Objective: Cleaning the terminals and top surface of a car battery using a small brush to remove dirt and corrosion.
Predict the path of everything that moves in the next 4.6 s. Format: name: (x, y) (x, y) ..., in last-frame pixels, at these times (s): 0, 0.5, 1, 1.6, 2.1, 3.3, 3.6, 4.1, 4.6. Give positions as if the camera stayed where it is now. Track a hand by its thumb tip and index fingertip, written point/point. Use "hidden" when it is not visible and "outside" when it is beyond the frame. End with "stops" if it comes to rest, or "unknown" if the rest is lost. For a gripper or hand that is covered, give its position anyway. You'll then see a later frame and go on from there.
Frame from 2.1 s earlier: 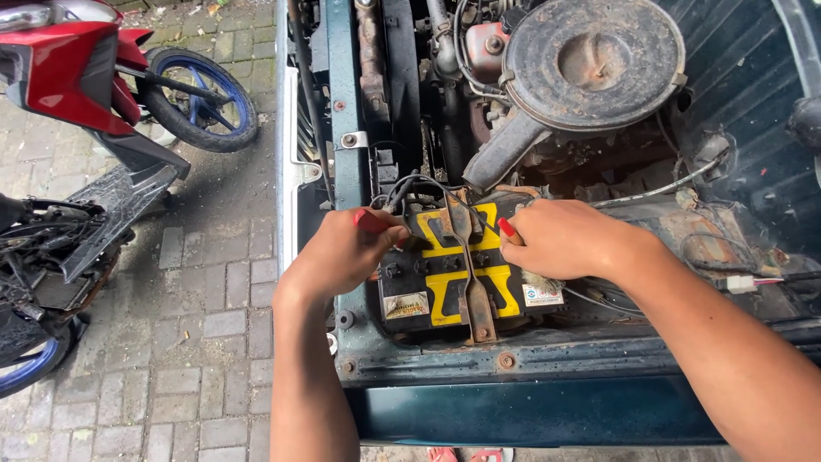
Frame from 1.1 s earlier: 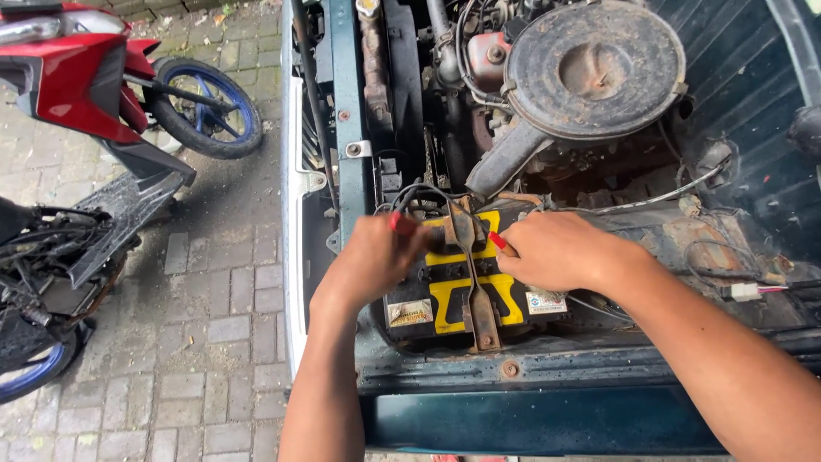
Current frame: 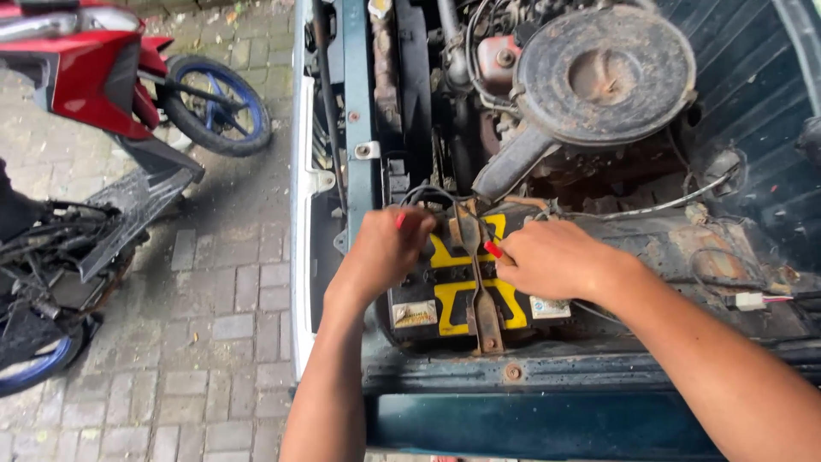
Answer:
red-handled brush with dark bristles: (409, 227) (406, 221) (406, 220) (410, 222) (382, 218) (400, 222) (365, 216) (372, 212) (376, 205)
wooden brush with red tip and pale bristles: (504, 258) (503, 259) (503, 262) (499, 263) (505, 259) (500, 265) (503, 215) (442, 248) (449, 235)
left hand: (436, 224)/(436, 229) (429, 217)/(435, 215) (424, 220)/(429, 218) (438, 224)/(443, 225) (413, 218)/(415, 222) (428, 218)/(433, 222) (380, 207)/(389, 203) (388, 195)/(393, 204) (385, 187)/(390, 204)
right hand: (500, 266)/(536, 284) (501, 266)/(535, 284) (502, 269)/(535, 287) (501, 269)/(530, 285) (505, 268)/(537, 285) (497, 268)/(530, 286) (493, 210)/(494, 230) (448, 250)/(431, 247) (459, 229)/(437, 228)

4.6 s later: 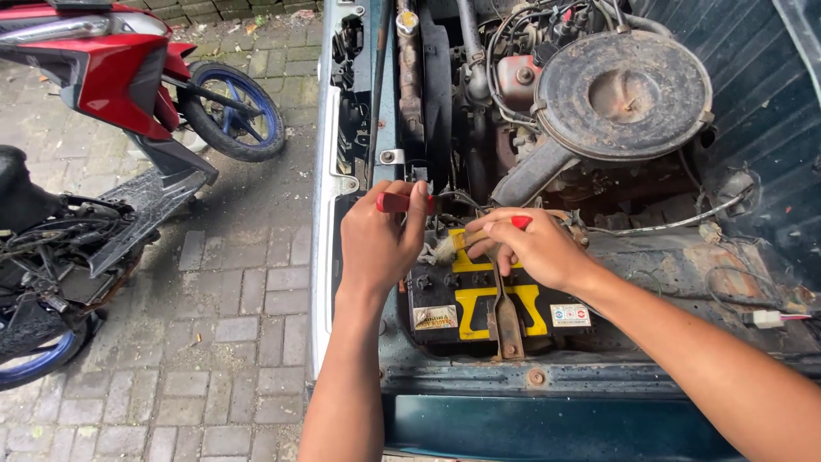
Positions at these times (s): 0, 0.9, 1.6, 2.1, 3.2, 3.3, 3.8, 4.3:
red-handled brush with dark bristles: (410, 204) (407, 206) (439, 198) (419, 217) (452, 232) (455, 234) (466, 236) (447, 232)
wooden brush with red tip and pale bristles: (477, 237) (469, 233) (635, 130) (499, 253) (536, 228) (527, 235) (536, 226) (538, 232)
left hand: (422, 186)/(423, 204) (409, 186)/(411, 215) (453, 200)/(452, 192) (431, 198)/(434, 209) (463, 233)/(458, 237) (472, 232)/(464, 238) (486, 238)/(477, 248) (463, 224)/(447, 233)
right hand: (488, 231)/(464, 231) (474, 243)/(457, 231) (647, 125)/(625, 122) (500, 256)/(488, 256) (532, 225)/(559, 247) (518, 231)/(539, 255) (532, 222)/(560, 249) (539, 227)/(554, 246)

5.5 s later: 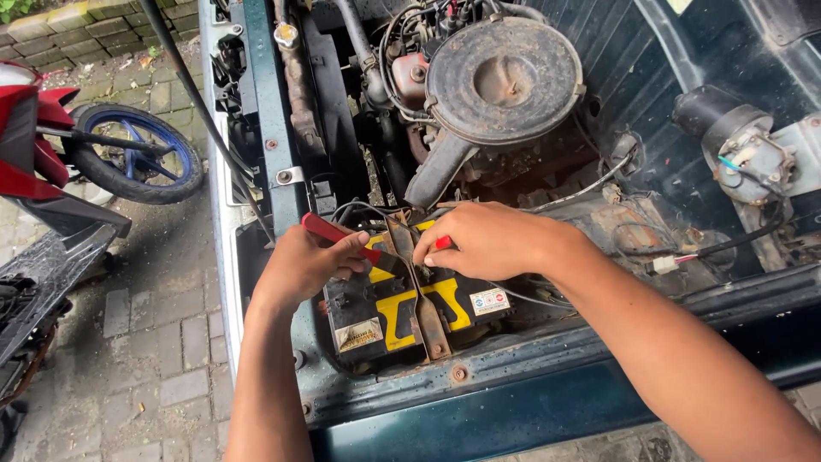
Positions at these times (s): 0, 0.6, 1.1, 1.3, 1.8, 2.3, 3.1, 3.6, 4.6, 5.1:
red-handled brush with dark bristles: (354, 244) (353, 248) (347, 246) (349, 247) (348, 247) (350, 250) (350, 253) (346, 252) (350, 188) (357, 196)
wooden brush with red tip and pale bristles: (434, 249) (449, 237) (444, 235) (433, 250) (430, 247) (428, 243) (437, 241) (451, 164) (451, 196) (450, 206)
left hand: (371, 241)/(363, 241) (362, 235)/(364, 235) (350, 234)/(357, 234) (353, 236)/(359, 236) (354, 235)/(359, 236) (361, 241)/(364, 240) (364, 248)/(365, 246) (354, 241)/(356, 254) (353, 178)/(357, 175) (361, 186)/(364, 186)
right hand: (430, 253)/(433, 266) (449, 243)/(465, 257) (446, 236)/(451, 257) (436, 251)/(448, 272) (437, 245)/(460, 263) (435, 255)/(419, 267) (438, 242)/(463, 257) (448, 150)/(439, 166) (455, 189)/(450, 181) (444, 200)/(444, 189)

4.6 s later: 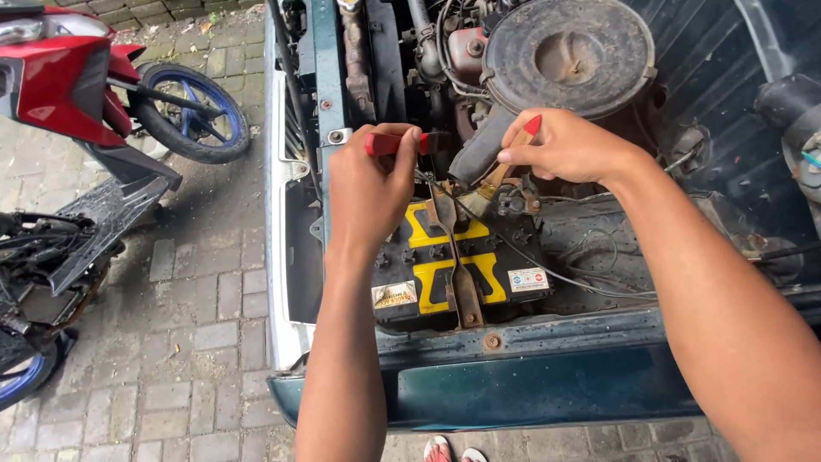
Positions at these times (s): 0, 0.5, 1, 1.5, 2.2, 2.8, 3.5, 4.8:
wooden brush with red tip and pale bristles: (503, 167) (501, 176) (499, 171) (488, 177) (540, 213) (500, 153) (490, 144) (593, 167)
left hand: (412, 132)/(415, 132) (417, 143)/(419, 144) (413, 143)/(416, 142) (411, 144)/(412, 145) (407, 145)/(409, 148) (406, 145)/(408, 146) (400, 144)/(405, 147) (428, 146)/(427, 152)
right hand: (509, 159)/(504, 151) (496, 170)/(496, 160) (503, 158)/(496, 151) (471, 174)/(486, 172) (524, 201)/(552, 215) (493, 128)/(500, 156) (480, 132)/(491, 155) (571, 150)/(602, 174)

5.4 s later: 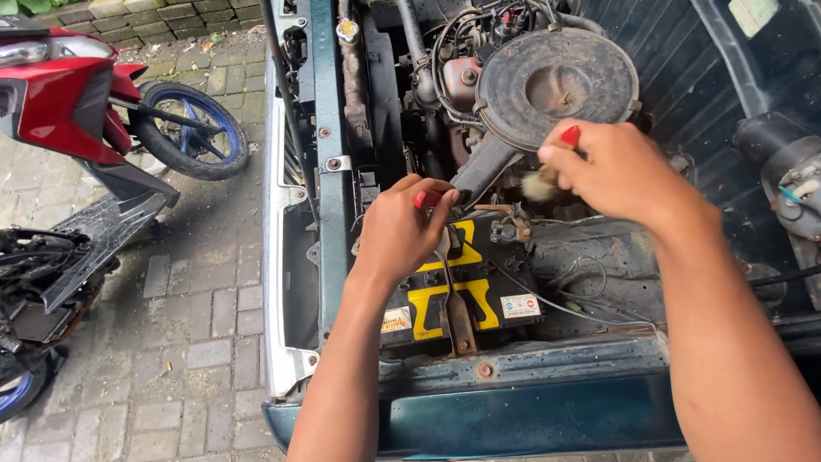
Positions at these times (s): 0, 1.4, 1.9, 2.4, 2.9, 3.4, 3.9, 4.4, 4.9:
red-handled brush with dark bristles: (439, 198) (435, 198) (438, 200) (429, 195) (341, 201) (302, 194) (314, 192) (315, 187) (338, 178)
wooden brush with red tip and pale bristles: (553, 162) (504, 242) (502, 224) (502, 217) (491, 215) (442, 221) (405, 254) (396, 259) (396, 239)
left hand: (453, 194)/(453, 194) (450, 195)/(447, 190) (454, 202)/(454, 195) (441, 193)/(444, 190) (337, 183)/(353, 185) (306, 186)/(324, 187) (320, 175)/(332, 183) (318, 173)/(318, 200) (337, 178)/(341, 192)
right hand: (545, 149)/(545, 172) (484, 223)/(509, 243) (491, 200)/(521, 226) (499, 200)/(515, 222) (478, 203)/(490, 220) (440, 230)/(442, 235) (399, 263)/(390, 257) (392, 270)/(381, 263) (383, 259)/(383, 259)

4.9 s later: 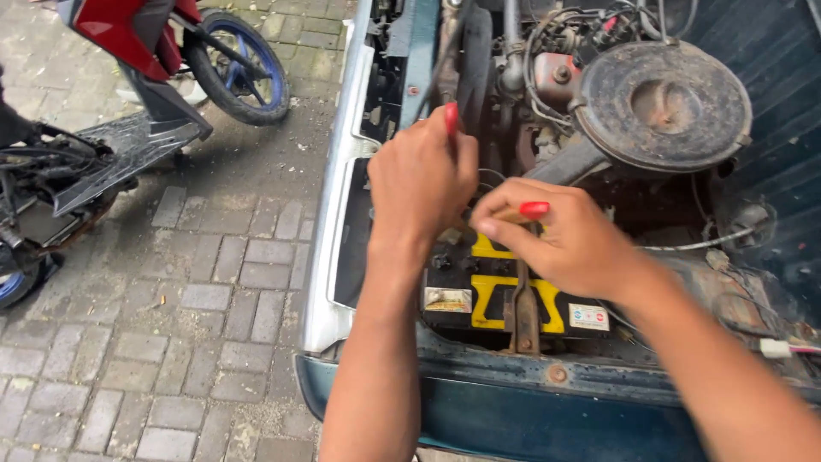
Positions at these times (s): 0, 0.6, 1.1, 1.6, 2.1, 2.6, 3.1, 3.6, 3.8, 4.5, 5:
red-handled brush with dark bristles: (453, 136) (454, 147) (457, 156) (472, 164) (491, 183) (478, 197) (460, 167) (471, 167) (469, 171) (469, 185) (483, 193)
wooden brush with red tip and pale bristles: (502, 216) (513, 220) (499, 212) (544, 194) (593, 180) (535, 206) (519, 210) (530, 227) (488, 226) (563, 198) (536, 211)
left hand: (453, 135)/(448, 152) (470, 148)/(476, 144) (469, 161)/(479, 158) (485, 167)/(491, 166) (512, 172)/(496, 190) (495, 189)/(465, 218) (478, 163)/(445, 196) (493, 160)/(461, 189) (483, 169)/(464, 194) (485, 183)/(453, 213) (490, 176)/(477, 203)
right hand: (483, 235)/(478, 235) (509, 219)/(517, 229) (505, 216)/(495, 222) (544, 184)/(550, 203) (596, 167)/(594, 178) (534, 208)/(536, 214) (520, 229)/(507, 216) (518, 218)/(532, 242) (494, 231)/(497, 243) (553, 184)/(553, 193) (541, 206)/(550, 219)

